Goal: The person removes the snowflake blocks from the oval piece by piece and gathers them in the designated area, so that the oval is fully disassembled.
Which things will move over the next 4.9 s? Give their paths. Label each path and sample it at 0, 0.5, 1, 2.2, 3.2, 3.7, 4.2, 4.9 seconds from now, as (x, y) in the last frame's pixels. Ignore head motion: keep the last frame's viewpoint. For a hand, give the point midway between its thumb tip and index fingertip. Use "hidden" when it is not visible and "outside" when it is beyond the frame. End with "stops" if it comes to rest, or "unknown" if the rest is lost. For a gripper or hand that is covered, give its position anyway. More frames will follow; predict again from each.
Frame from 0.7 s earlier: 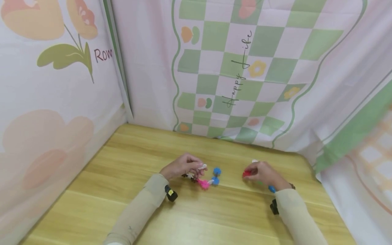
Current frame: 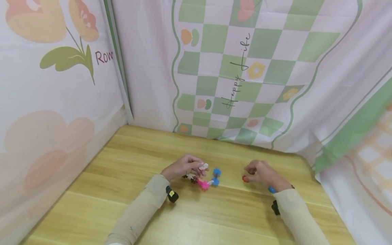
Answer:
chain of linked snowflake blocks: (203, 184) (203, 184) (204, 184) (203, 184) (203, 184) (204, 183) (204, 176) (204, 176)
white snowflake block: (205, 166) (208, 166) (209, 165) (239, 157) (241, 164) stops
brown snowflake block: hidden hidden hidden (183, 169) (184, 169) (190, 161) (207, 151) (216, 155)
brown snowflake block: hidden hidden hidden (184, 175) (186, 173) (190, 167) (204, 155) (209, 158)
white snowflake block: hidden hidden hidden (189, 177) (190, 176) (194, 171) (203, 161) (208, 164)
brown snowflake block: hidden hidden hidden (194, 180) (195, 179) (198, 175) (202, 167) (205, 169)
pink snowflake block: hidden hidden hidden (200, 183) (201, 182) (202, 181) (203, 173) hidden
left hand: (214, 167) (218, 167) (218, 165) (188, 166) (192, 172) (197, 164) (210, 153) (218, 160)
right hand: (252, 175) (228, 168) (216, 168) (246, 158) (249, 163) (244, 158) (221, 152) (218, 160)

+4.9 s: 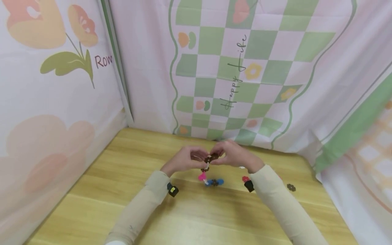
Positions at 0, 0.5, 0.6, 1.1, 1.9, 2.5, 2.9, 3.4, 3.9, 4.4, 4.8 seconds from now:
chain of linked snowflake blocks: (203, 177) (204, 176) (202, 176) (198, 174) (194, 173) (194, 172) (195, 172) (196, 177) (195, 182) (193, 182) (192, 184)
brown snowflake block: (214, 156) (216, 155) (217, 156) (221, 150) (236, 170) (234, 172) stops
brown snowflake block: (208, 159) (210, 158) (209, 158) (203, 155) (199, 154) (200, 154) (202, 153) (206, 156) (207, 161) (210, 162) (212, 160)
white snowflake block: (207, 165) (208, 164) (207, 163) (202, 160) (197, 159) (198, 159) (200, 159) (204, 161) (205, 163) stops
left hand: (217, 161) (219, 163) (218, 163) (212, 161) (207, 160) (208, 159) (210, 159) (214, 162) (215, 165) stops
right hand: (217, 161) (220, 160) (220, 160) (226, 153) (242, 172) (241, 174) (242, 160) (219, 156) (212, 163) (215, 164) (219, 160)

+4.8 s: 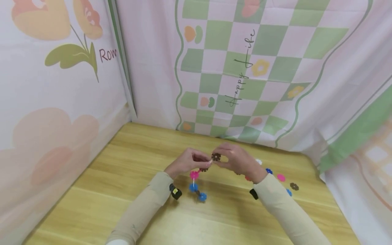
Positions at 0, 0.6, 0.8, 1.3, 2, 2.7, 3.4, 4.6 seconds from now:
chain of linked snowflake blocks: (195, 180) (193, 182) (194, 181) (192, 179) (195, 180) (203, 179) (205, 176) (200, 176)
brown snowflake block: (216, 157) (249, 161) (256, 169) (258, 190) stops
white snowflake block: (211, 161) (206, 161) (205, 160) (202, 158) (207, 161) (208, 165) (209, 163) (213, 163)
left hand: (219, 164) (215, 163) (215, 162) (211, 159) (215, 163) (215, 164) (218, 166) (217, 166)
right hand: (223, 158) (254, 162) (261, 172) (263, 192) (245, 173) (213, 163) (217, 161) (220, 165)

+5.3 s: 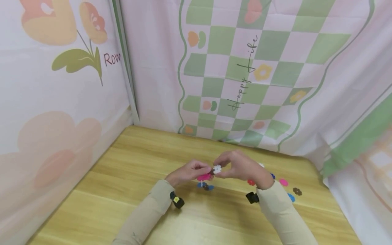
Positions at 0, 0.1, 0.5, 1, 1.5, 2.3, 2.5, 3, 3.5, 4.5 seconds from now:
white snowflake block: (217, 169) (217, 169) (219, 171) (219, 170) (221, 169) (221, 169) (222, 170) (268, 168) (280, 204) (278, 208)
right hand: (222, 172) (222, 172) (223, 175) (224, 173) (226, 173) (227, 173) (228, 172) (271, 171) (287, 207) (242, 174)

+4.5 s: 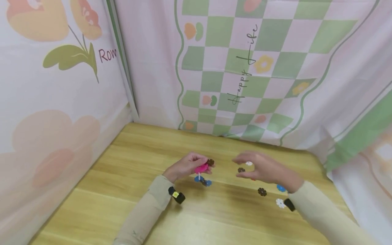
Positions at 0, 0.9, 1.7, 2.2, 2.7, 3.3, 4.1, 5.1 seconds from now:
brown snowflake block: (211, 163) (210, 164) (212, 163) (216, 161) (217, 161) (217, 162) (285, 175) (298, 209)
right hand: (243, 169) (217, 166) (218, 165) (225, 163) (222, 163) (222, 164) (289, 176) (303, 211)

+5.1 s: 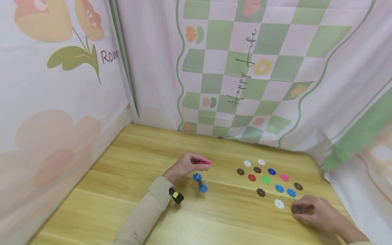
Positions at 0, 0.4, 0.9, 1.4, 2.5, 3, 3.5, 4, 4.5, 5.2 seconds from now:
chain of linked snowflake blocks: (198, 176) (198, 177) (202, 178) (202, 179) (207, 178) (205, 178) (206, 177) (202, 174) stops
pink snowflake block: (208, 163) (208, 164) (210, 166) (210, 167) (215, 166) (217, 167) (216, 169) (231, 156) (232, 155) (232, 162)
left hand: (217, 165) (218, 167) (222, 168) (220, 169) (219, 173) (219, 172) (220, 171) (216, 169) (216, 167) (215, 165)
right hand: (301, 211) (295, 202) (239, 176) (219, 168) (224, 168) (221, 170) (221, 172) (236, 158) (238, 156) (239, 159)

